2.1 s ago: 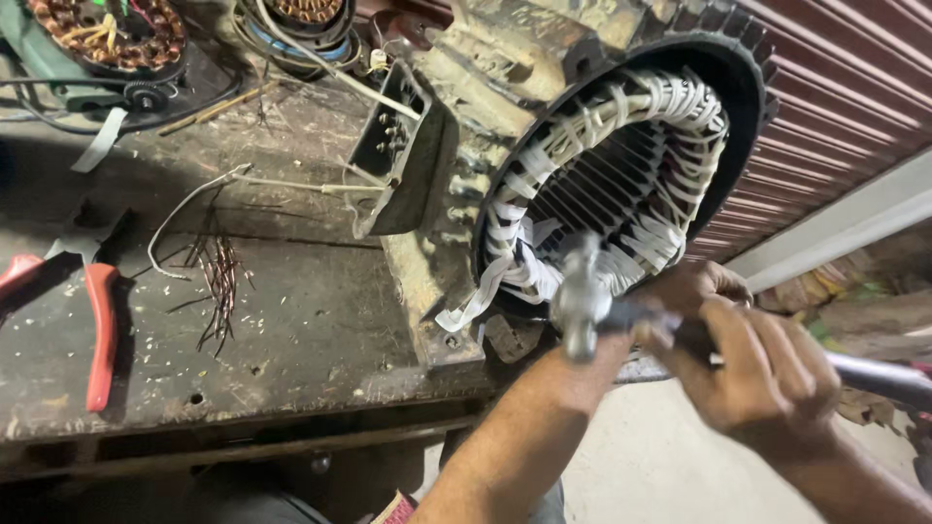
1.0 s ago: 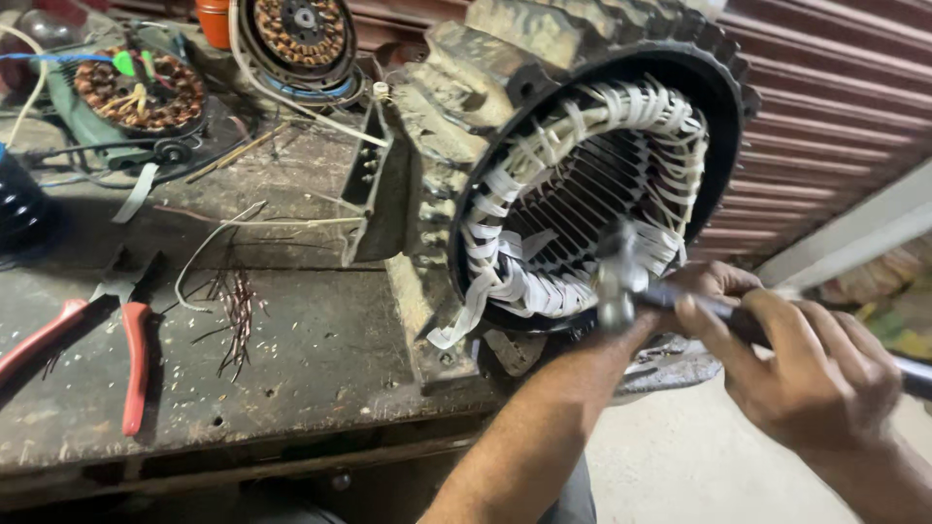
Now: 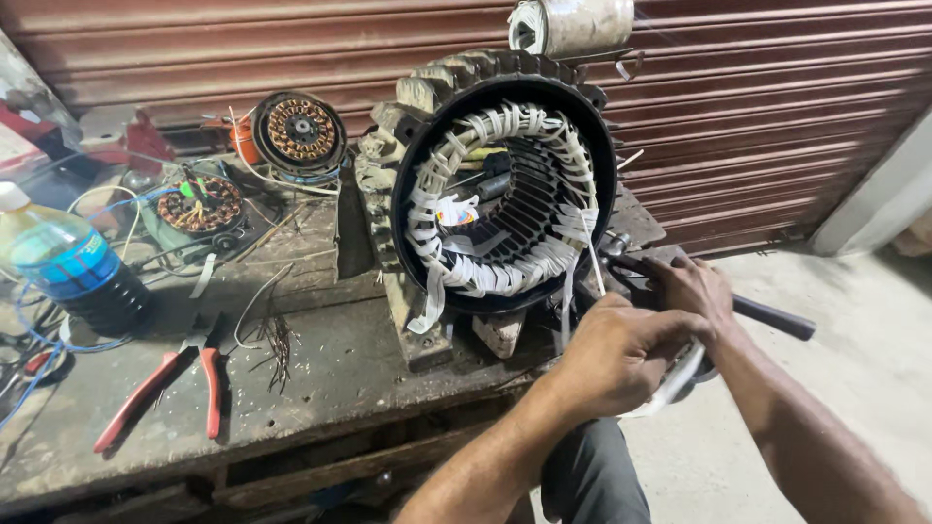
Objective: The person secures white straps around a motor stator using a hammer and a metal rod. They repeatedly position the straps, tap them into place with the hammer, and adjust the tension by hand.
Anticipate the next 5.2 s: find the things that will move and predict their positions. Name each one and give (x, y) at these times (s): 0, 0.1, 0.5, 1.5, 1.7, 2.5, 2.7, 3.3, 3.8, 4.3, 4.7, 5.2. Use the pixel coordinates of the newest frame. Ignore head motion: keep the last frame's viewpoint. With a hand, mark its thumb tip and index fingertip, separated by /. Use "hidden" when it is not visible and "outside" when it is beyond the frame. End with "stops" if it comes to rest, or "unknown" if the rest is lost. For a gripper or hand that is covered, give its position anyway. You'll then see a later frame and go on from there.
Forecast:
ball-peen hammer with dark handle: (692, 288) (743, 281) stops
long white binding strap: (600, 291) (597, 288) (592, 277) (609, 280) (622, 277) (681, 310) (685, 306) (692, 302) (583, 291) (561, 356) (582, 357) (625, 325)
left hand: (685, 354)/(708, 339) (680, 350)/(704, 335) (657, 335)/(684, 334) (665, 390)/(705, 370) (661, 397)/(719, 363) (593, 229)/(581, 232) (638, 246)/(611, 236) (589, 214)/(603, 229) (584, 450)/(594, 392) (563, 500)/(573, 482) (557, 492)/(568, 465) (585, 338)/(606, 290)
right hand: (660, 286)/(647, 263) (653, 241)/(650, 224) (612, 201)/(563, 202) (611, 244)/(621, 235) (603, 250)/(595, 258) (715, 195)/(691, 210) (716, 195)/(694, 208) (721, 207)/(702, 220) (689, 275)/(673, 275) (614, 246)/(619, 250) (594, 217)/(614, 219) (635, 368)/(640, 374)

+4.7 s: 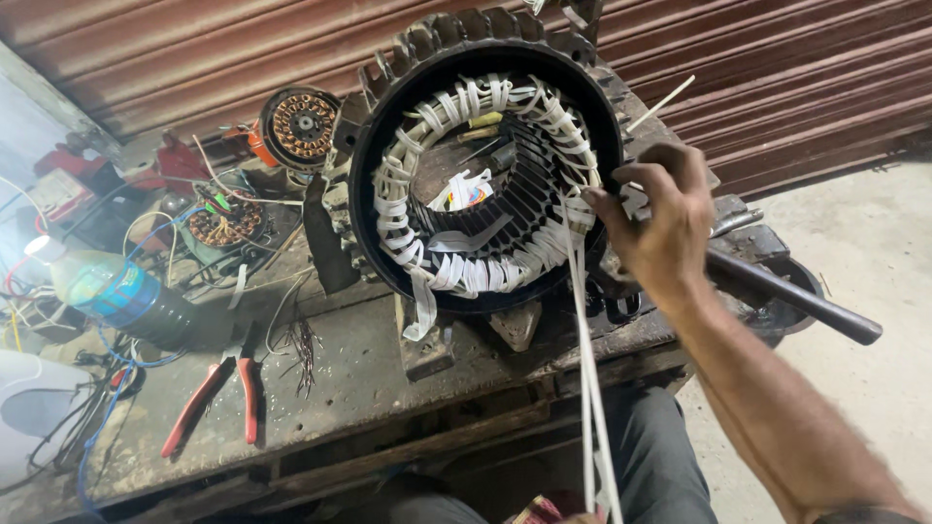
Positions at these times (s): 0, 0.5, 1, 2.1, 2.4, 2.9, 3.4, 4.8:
ball-peen hammer with dark handle: (750, 274) (750, 274) (737, 252) (690, 248) (670, 250) (674, 236) (725, 184) (725, 252)
long white binding strap: (588, 357) (620, 328) (544, 303) (515, 280) (519, 282) (522, 292) (552, 285) (631, 266)
left hand: (573, 501)/(589, 468) (576, 344)/(587, 293) (453, 253)/(478, 248) (447, 266)/(473, 240) (439, 273)/(471, 245) (438, 258)/(462, 248) (687, 257)/(701, 239) (687, 322)/(711, 298)
right hand: (585, 195)/(613, 192) (636, 378)/(644, 383) (700, 249)/(708, 226) (660, 284)/(702, 233) (656, 283)/(703, 225) (673, 264)/(684, 215) (732, 223)/(730, 166) (730, 266)/(721, 240)

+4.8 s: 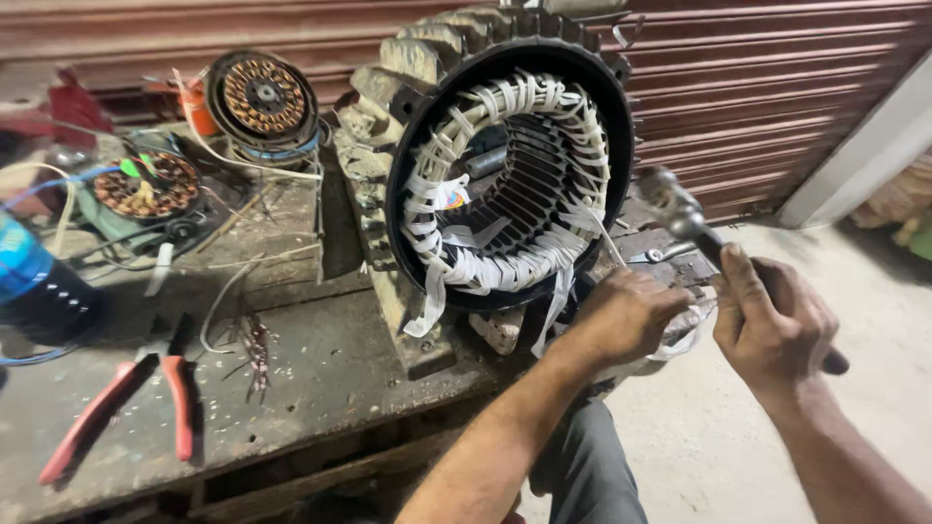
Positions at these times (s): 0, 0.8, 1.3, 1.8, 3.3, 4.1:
ball-peen hammer with dark handle: (731, 265) (707, 308) (717, 298) stops
long white binding strap: (623, 277) (623, 340) (683, 338) (692, 344) (556, 364) (547, 368)
left hand: (672, 329)/(694, 308) (633, 409)/(664, 387) (569, 250)/(572, 224) (579, 200)/(569, 202) (534, 507)/(512, 458) outside
right hand: (726, 279)/(729, 254) (683, 272)/(684, 271) (706, 221)/(685, 232) (727, 247)/(708, 250) (638, 291)/(634, 273) (580, 249)/(609, 252)

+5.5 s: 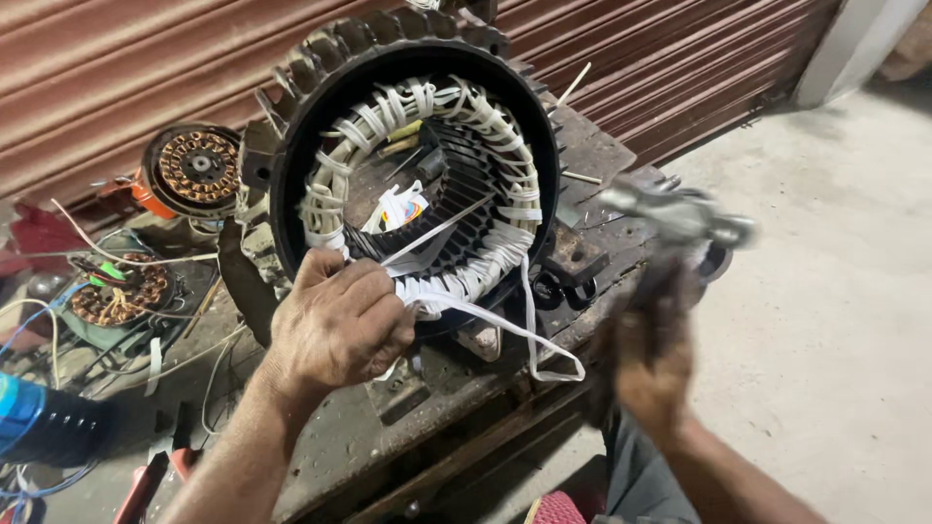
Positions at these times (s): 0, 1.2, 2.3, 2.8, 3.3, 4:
ball-peen hammer with dark handle: (658, 291) (590, 278) (536, 263) (568, 265) (554, 264) (681, 287)
long white binding strap: (488, 317) (461, 323) (511, 328) (506, 338) (508, 330) (521, 349)
left hand: (408, 317)/(383, 322) (404, 316)/(374, 336) (596, 388)/(588, 393) (564, 390)/(546, 405) (562, 388)/(549, 401) (567, 385)/(553, 401)
right hand: (618, 308)/(664, 248) (593, 284)/(623, 219) (556, 243)/(495, 225) (570, 232)/(507, 211) (577, 223)/(517, 204) (663, 257)/(656, 216)

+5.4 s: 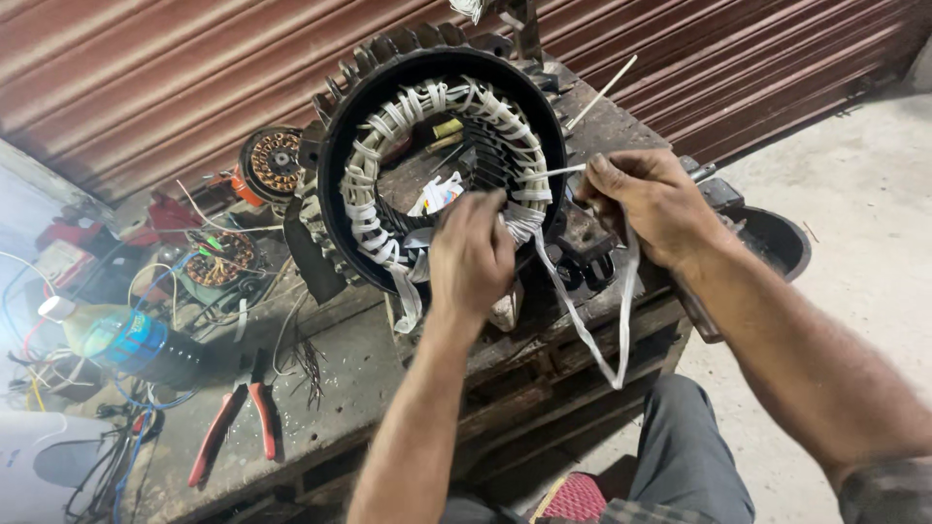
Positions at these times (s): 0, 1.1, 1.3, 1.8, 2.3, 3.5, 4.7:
long white binding strap: (626, 298) (634, 312) (631, 325) (635, 321) (634, 309) (616, 301) (593, 296)
left hand: (497, 216)/(500, 192) (520, 185)/(513, 203) (462, 173)/(482, 195) (491, 205)/(486, 209) (474, 174)/(460, 195) (506, 206)/(497, 220) (520, 191)/(514, 204)
right hand: (594, 169)/(582, 196) (613, 195)/(599, 219) (609, 206)/(596, 227) (600, 214)/(591, 236) (622, 221)/(608, 241) (627, 219)/(610, 235) (633, 206)/(617, 222)

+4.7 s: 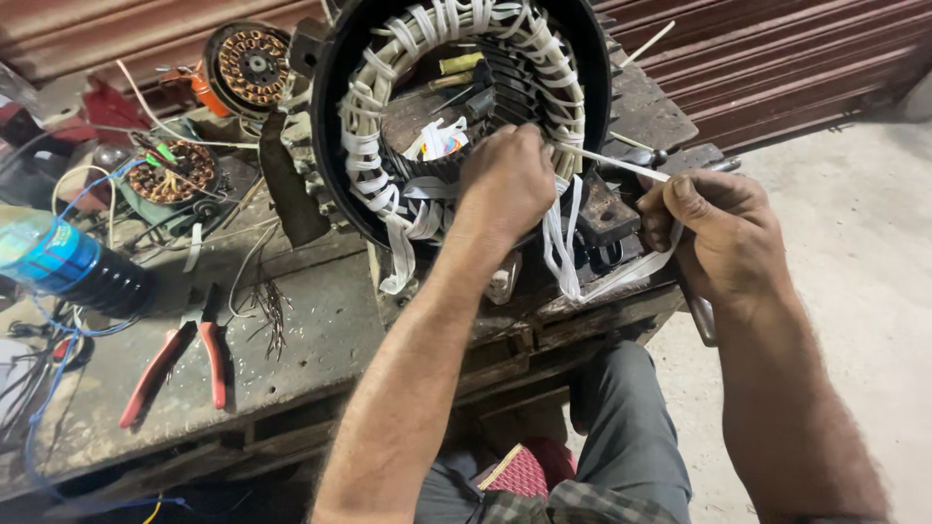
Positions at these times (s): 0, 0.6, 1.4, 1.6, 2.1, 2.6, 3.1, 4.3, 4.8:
ball-peen hammer with dark handle: (673, 247) (673, 247) (673, 247) (673, 247) (673, 247) (673, 247) (673, 247) (687, 235) (650, 282)
long white binding strap: (612, 277) (584, 188) (534, 290) (544, 296) (537, 306) (531, 322) (548, 298) (399, 284) (388, 275)
left hand: (548, 146)/(537, 160) (479, 154)/(456, 129) (526, 422)/(532, 420) (531, 450)/(523, 445) (516, 462)/(511, 452) (526, 425)/(505, 414) (616, 417)/(571, 425) (239, 149)/(275, 198) (173, 176)/(238, 208)
right hand: (681, 182)/(658, 199) (679, 182)/(658, 198) (585, 193)/(595, 179) (582, 174)/(595, 163) (569, 216)/(598, 213) (556, 255)/(566, 246) (607, 169)/(550, 162) (653, 234)/(679, 217) (612, 304)/(620, 285)

